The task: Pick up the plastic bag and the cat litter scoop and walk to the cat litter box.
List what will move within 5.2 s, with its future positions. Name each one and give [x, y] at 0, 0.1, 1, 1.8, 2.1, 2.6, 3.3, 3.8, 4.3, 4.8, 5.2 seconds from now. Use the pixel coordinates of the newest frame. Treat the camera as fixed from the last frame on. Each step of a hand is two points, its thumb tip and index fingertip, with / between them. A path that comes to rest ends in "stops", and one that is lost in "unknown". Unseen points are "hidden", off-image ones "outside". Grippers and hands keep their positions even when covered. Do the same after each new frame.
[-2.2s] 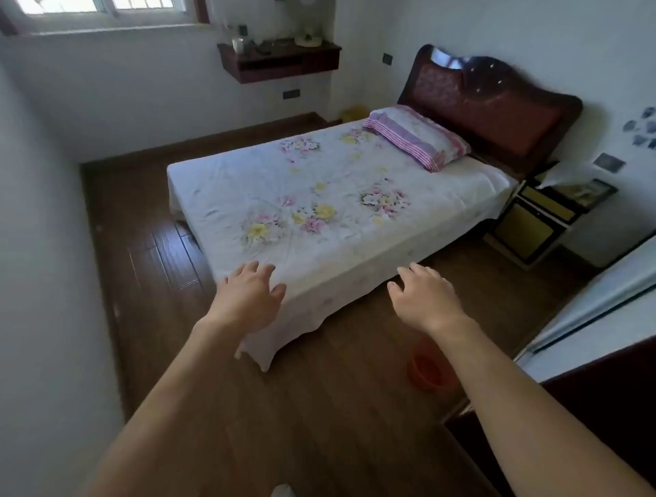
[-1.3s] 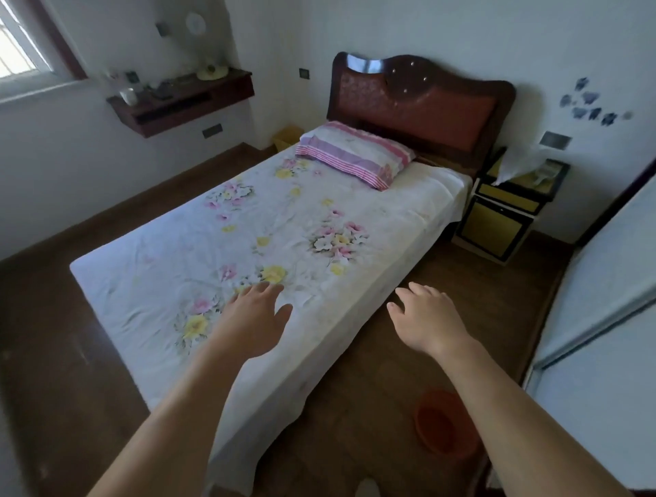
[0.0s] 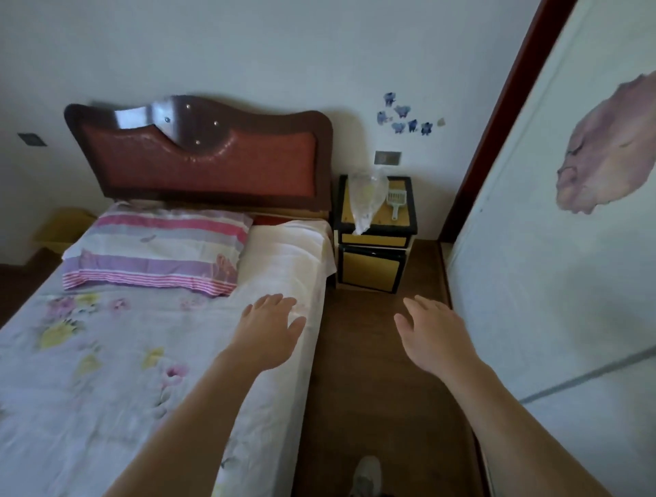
clear plastic bag with smiley face: [366, 197] [366, 197] [366, 197] [365, 194] [358, 177] [330, 165] [160, 232] outside hidden hidden hidden
pale green slotted litter scoop: [396, 201] [396, 201] [396, 201] [395, 201] [393, 182] [368, 158] [204, 190] [105, 415] hidden hidden hidden
left hand: [303, 314]/[296, 297] [317, 284]/[308, 267] [363, 171]/[356, 172] [362, 200]/[362, 199] [356, 182]/[355, 183] [328, 171]/[327, 172] [187, 257]/[188, 253] outside unknown
right hand: [397, 312]/[404, 296] [403, 286]/[408, 272] [400, 175]/[406, 179] [395, 209]/[398, 211] [394, 188]/[395, 192] [374, 167]/[373, 167] [227, 198]/[231, 203] [162, 388]/[171, 392] outside unknown

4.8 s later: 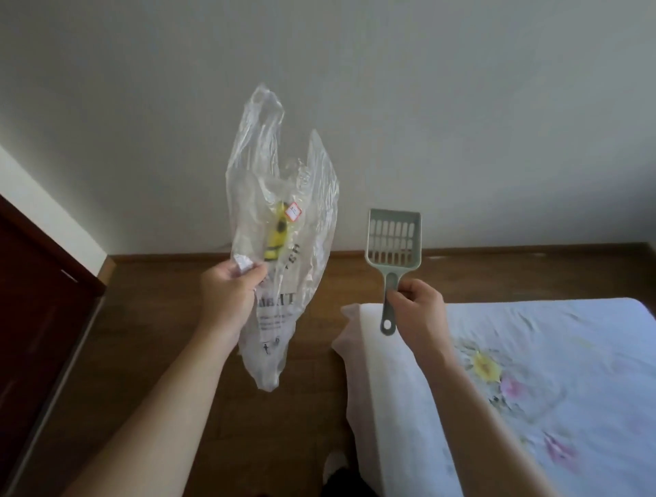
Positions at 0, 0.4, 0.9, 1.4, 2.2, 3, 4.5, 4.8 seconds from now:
clear plastic bag with smiley face: [279, 241] [310, 136] [406, 100] [528, 106] outside outside outside hidden
pale green slotted litter scoop: [393, 256] [385, 156] [458, 135] [570, 142] outside outside hidden hidden
left hand: [267, 266]/[268, 264] [299, 158]/[298, 160] [391, 120]/[388, 119] [505, 119]/[498, 123] outside outside unknown
right hand: [391, 289]/[385, 291] [381, 184]/[378, 186] [443, 158]/[440, 156] [546, 161]/[543, 160] outside outside outside unknown

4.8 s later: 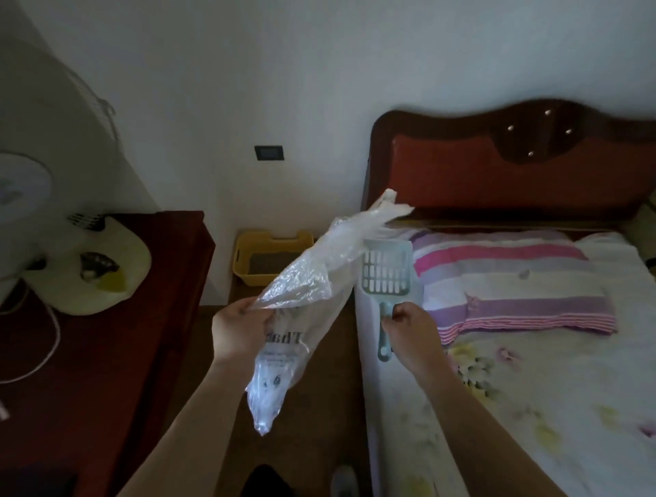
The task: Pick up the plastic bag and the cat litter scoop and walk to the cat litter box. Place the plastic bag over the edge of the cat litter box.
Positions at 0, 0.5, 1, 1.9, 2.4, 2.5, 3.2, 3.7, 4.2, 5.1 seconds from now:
clear plastic bag with smiley face: [308, 295] [276, 196] [287, 183] [272, 249] [271, 255] [269, 255] [270, 251] [262, 259] [257, 275] [255, 274]
pale green slotted litter scoop: [386, 283] [341, 178] [337, 168] [294, 242] [290, 254] [291, 256] [278, 263] stops
left hand: [269, 308]/[274, 303] [267, 206]/[266, 208] [279, 192]/[280, 193] [267, 258]/[268, 258] [264, 260]/[266, 259] [264, 261]/[265, 260] [265, 261]/[266, 262] [263, 272]/[259, 268] [249, 264]/[240, 264] [241, 272]/[240, 275]
right hand: [388, 316]/[387, 326] [348, 214]/[346, 222] [340, 197]/[339, 200] [298, 254]/[298, 255] [288, 264]/[291, 264] [289, 266]/[293, 266] [285, 251]/[285, 252] [271, 257]/[269, 256] [268, 275]/[264, 275] [261, 258]/[258, 244]

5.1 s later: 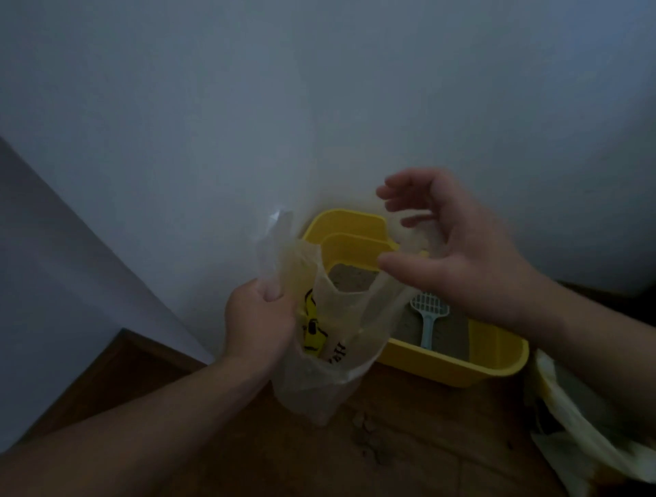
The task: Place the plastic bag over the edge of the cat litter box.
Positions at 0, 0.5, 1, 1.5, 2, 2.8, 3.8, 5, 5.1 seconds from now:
clear plastic bag with smiley face: [328, 323] [323, 335] [352, 348] [337, 386] [339, 372] [314, 370] [297, 396] [327, 437] [332, 435]
left hand: [288, 298]/[277, 310] [301, 301]/[292, 326] [287, 302]/[282, 321] [296, 297]/[277, 321] [309, 295]/[283, 251] [309, 430]/[323, 313] [298, 431]/[305, 353] [307, 384]/[324, 367] [301, 389]/[320, 373]
right hand: [382, 262]/[381, 190] [348, 350]/[347, 350] [347, 406]/[338, 307] [351, 374]/[348, 313] [379, 337]/[362, 324] [359, 365]/[336, 339] [322, 414]/[306, 354] [364, 462]/[344, 342] [370, 461]/[350, 341]

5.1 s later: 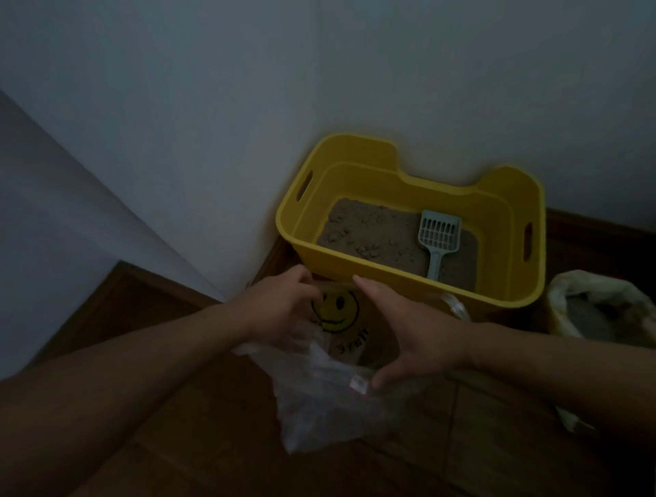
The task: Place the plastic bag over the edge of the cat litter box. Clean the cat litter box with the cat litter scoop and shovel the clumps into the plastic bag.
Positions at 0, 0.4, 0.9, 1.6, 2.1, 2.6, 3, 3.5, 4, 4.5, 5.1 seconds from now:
clear plastic bag with smiley face: [333, 361] [338, 358] [326, 388] [330, 395] [304, 383] [325, 344] [348, 335] [351, 325] [351, 326] [347, 329] [343, 330]
pale green slotted litter scoop: [438, 241] [438, 241] [438, 241] [438, 241] [438, 241] [438, 241] [438, 241] [438, 236] [432, 232] [411, 223] [450, 241]
left hand: [303, 319]/[321, 304] [312, 327]/[320, 287] [314, 346]/[320, 316] [292, 332]/[301, 310] [282, 289]/[306, 299] [338, 259]/[351, 242] [351, 267]/[362, 246] [353, 261]/[361, 255] stops
right hand: [371, 384]/[353, 271] [389, 369]/[394, 361] [383, 371]/[385, 367] [388, 365]/[390, 363] [383, 394]/[382, 388] [363, 331]/[359, 310] [402, 233]/[409, 224] [416, 259]/[436, 261] [427, 260]/[439, 255] [436, 252]/[436, 250] [493, 233]/[496, 234]

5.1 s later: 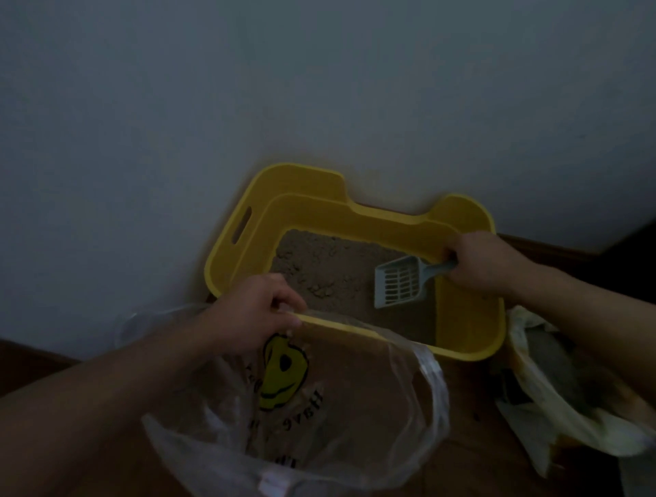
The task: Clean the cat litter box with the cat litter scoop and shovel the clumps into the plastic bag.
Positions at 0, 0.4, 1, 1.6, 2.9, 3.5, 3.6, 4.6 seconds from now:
clear plastic bag with smiley face: [292, 405] [293, 398] [292, 391] [293, 393] [282, 410] [267, 426] [266, 428] [255, 447]
pale green slotted litter scoop: [407, 279] [400, 297] [321, 289] [295, 278] [340, 265] [333, 280] [332, 315] [280, 395]
left hand: [301, 319]/[307, 305] [301, 320]/[307, 306] [302, 321]/[306, 305] [302, 325]/[306, 311] [285, 324]/[299, 309] [270, 334]/[280, 310] [270, 324]/[276, 312] [263, 308]/[287, 311]
right hand: [450, 270]/[453, 271] [428, 297]/[431, 291] [348, 295]/[348, 291] [322, 291]/[321, 282] [377, 284]/[381, 274] [390, 293]/[389, 278] [390, 315]/[384, 299] [332, 371]/[330, 376]

